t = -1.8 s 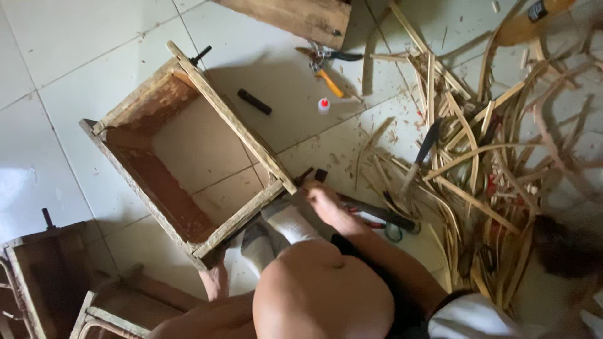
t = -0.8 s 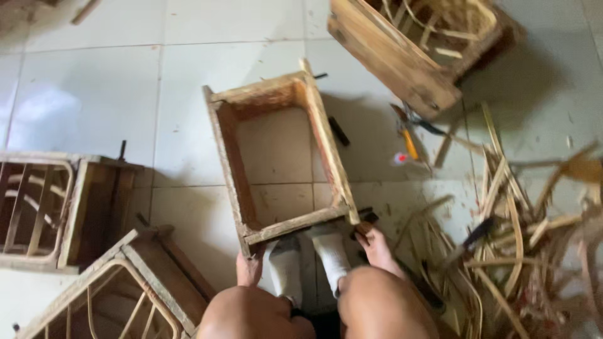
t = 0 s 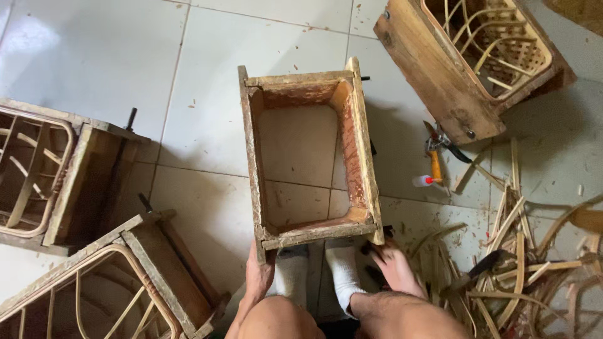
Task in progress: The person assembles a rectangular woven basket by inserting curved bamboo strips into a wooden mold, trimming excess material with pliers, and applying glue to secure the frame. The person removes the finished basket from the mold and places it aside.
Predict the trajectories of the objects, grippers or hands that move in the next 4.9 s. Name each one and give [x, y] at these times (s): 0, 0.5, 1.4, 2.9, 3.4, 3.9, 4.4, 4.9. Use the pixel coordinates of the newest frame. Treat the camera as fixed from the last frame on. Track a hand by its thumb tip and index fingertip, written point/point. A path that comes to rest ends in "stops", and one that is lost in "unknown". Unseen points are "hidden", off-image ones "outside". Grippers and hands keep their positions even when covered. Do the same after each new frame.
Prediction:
empty wooden mold: [309, 158] [309, 160] outside outside stops
wooden mold with woven basket: [471, 61] [471, 61] [471, 61] [454, 65] [415, 97] [377, 162] [375, 175] [365, 183]
left hand: [274, 246]/[265, 233] [274, 248]/[263, 230] [272, 82]/[247, 65] [305, 195]/[303, 181] [332, 179]/[341, 125] [336, 273]/[342, 234] [295, 244]/[289, 226] [296, 260]/[313, 242]
right hand: [388, 249]/[374, 244] [366, 250]/[385, 229] [296, 130]/[299, 103] [376, 92]/[396, 81] [346, 161]/[361, 159] [361, 227]/[402, 213] [365, 232]/[402, 213] [373, 286]/[386, 275]

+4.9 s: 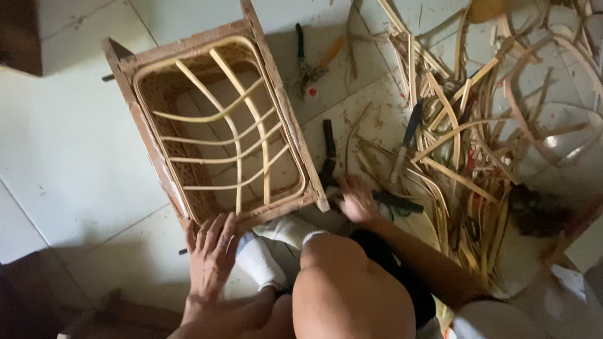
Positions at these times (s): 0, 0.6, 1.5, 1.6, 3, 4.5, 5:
wooden mold with woven basket: [217, 130] [214, 119] [210, 114] [211, 122] [222, 112] [215, 112] [219, 118]
hammer: [372, 196] [379, 180] [338, 145] [340, 164] [264, 218] [148, 43] [213, 14]
left hand: [235, 235]/[230, 213] [252, 227]/[258, 203] [245, 225]/[227, 206] [220, 218]/[200, 201] [197, 220]/[216, 198] [266, 223]/[252, 207] [265, 228]/[252, 211]
right hand: [332, 198]/[336, 181] [381, 196]/[375, 194] [343, 158]/[341, 147] [341, 177]/[338, 170] [266, 225]/[246, 208] [155, 56]/[168, 67] [222, 28]/[223, 32]

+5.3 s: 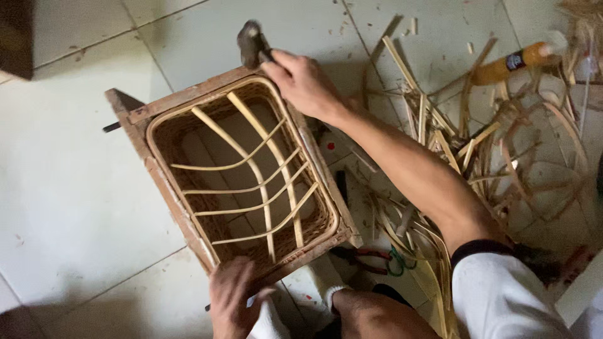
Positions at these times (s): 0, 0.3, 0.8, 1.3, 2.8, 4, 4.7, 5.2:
wooden mold with woven basket: [240, 174] [235, 184] [233, 178] [229, 173] [235, 170] [227, 177] [237, 177] [239, 176]
hammer: [256, 49] [287, 69] [330, 153] [364, 242] [385, 246] [370, 247] stops
red-handled pliers: [363, 257] [363, 257] [363, 257] [363, 257] [363, 257] [363, 257] [367, 254] [375, 239]
left hand: [263, 286]/[241, 264] [216, 268]/[205, 253] [212, 263]/[201, 246] [233, 284]/[219, 264] [257, 279]/[248, 261] [252, 283]/[242, 270] [198, 260]/[187, 249] [176, 211]/[175, 196]
right hand: [271, 73]/[267, 72] [295, 90]/[290, 87] [330, 160]/[323, 147] [365, 244]/[363, 225] [363, 249]/[367, 234] [349, 260]/[354, 243] [365, 248]/[373, 242] [385, 223]/[373, 222]

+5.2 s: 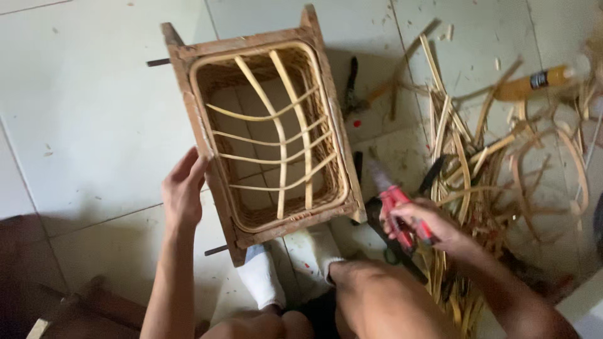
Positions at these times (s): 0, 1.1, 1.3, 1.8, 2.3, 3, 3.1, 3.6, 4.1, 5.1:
wooden mold with woven basket: [266, 139] [275, 142] [272, 138] [265, 135] [261, 145] [224, 138] [222, 133] [218, 138] [217, 135] [179, 141]
red-handled pliers: [396, 202] [224, 90] [235, 91] [299, 197] [367, 217] [358, 165] [357, 156] [379, 215] [349, 233] [213, 186]
left hand: [201, 159]/[200, 147] [212, 119]/[201, 104] [208, 156]/[205, 139] [233, 226]/[222, 212] [268, 249]/[261, 230] [259, 252]/[270, 222] [257, 252]/[270, 222] [259, 280]/[241, 256] [265, 249]/[272, 220] [198, 246]/[198, 255]
right hand: [394, 212]/[381, 212] [267, 110]/[267, 113] [277, 116]/[276, 118] [325, 223]/[313, 218] [352, 236]/[365, 216] [358, 191]/[366, 185] [360, 181]/[368, 173] [379, 232]/[391, 230] [351, 255]/[353, 241] [267, 196]/[245, 193]

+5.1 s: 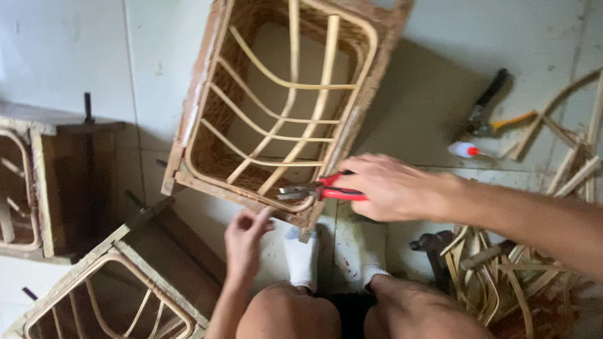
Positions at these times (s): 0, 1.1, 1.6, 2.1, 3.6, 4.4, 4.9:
wooden mold with woven basket: [281, 104] [283, 97] [278, 102] [263, 120] [310, 139] [319, 129] [317, 130]
red-handled pliers: [320, 190] [291, 197] [402, 225] [400, 203] stops
small glue bottle with red cap: [464, 150] [464, 150] [464, 150] [464, 150] [281, 130] [231, 151] [231, 151]
left hand: [264, 213]/[262, 219] [277, 201]/[275, 218] [324, 224]/[309, 199] [323, 235]/[308, 214] [226, 186]/[212, 166] [229, 193]/[211, 182] [227, 194]/[210, 183]
right hand: [357, 205]/[334, 191] [324, 201]/[317, 188] [393, 233]/[392, 236] [418, 197]/[431, 189] [296, 134]/[278, 113] [242, 144]/[235, 132] [239, 138]/[233, 131]

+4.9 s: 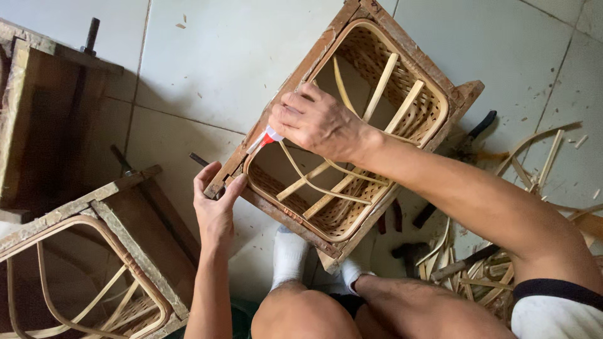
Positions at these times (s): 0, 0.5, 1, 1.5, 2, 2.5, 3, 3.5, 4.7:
wooden mold with woven basket: [344, 134] [343, 135] [342, 135] [337, 140] [334, 142] [329, 144] [327, 150] [323, 154] [314, 156]
small glue bottle with red cap: [273, 134] [295, 116] [296, 110] [313, 93] [323, 81] [334, 67] [354, 45] [355, 46] [423, 35]
left hand: [241, 178]/[218, 164] [238, 182]/[217, 166] [236, 184]/[216, 167] [235, 185]/[217, 169] [235, 188]/[216, 171] [233, 189]/[216, 174] [229, 191]/[212, 176] [226, 194]/[209, 178] [215, 201]/[199, 186]
right hand: [279, 123]/[274, 115] [299, 109]/[295, 98] [301, 100]/[297, 95] [319, 84]/[312, 75] [327, 71]/[321, 65] [338, 56]/[332, 52] [356, 41]/[348, 32] [356, 41]/[351, 33] [414, 50]/[419, 37]

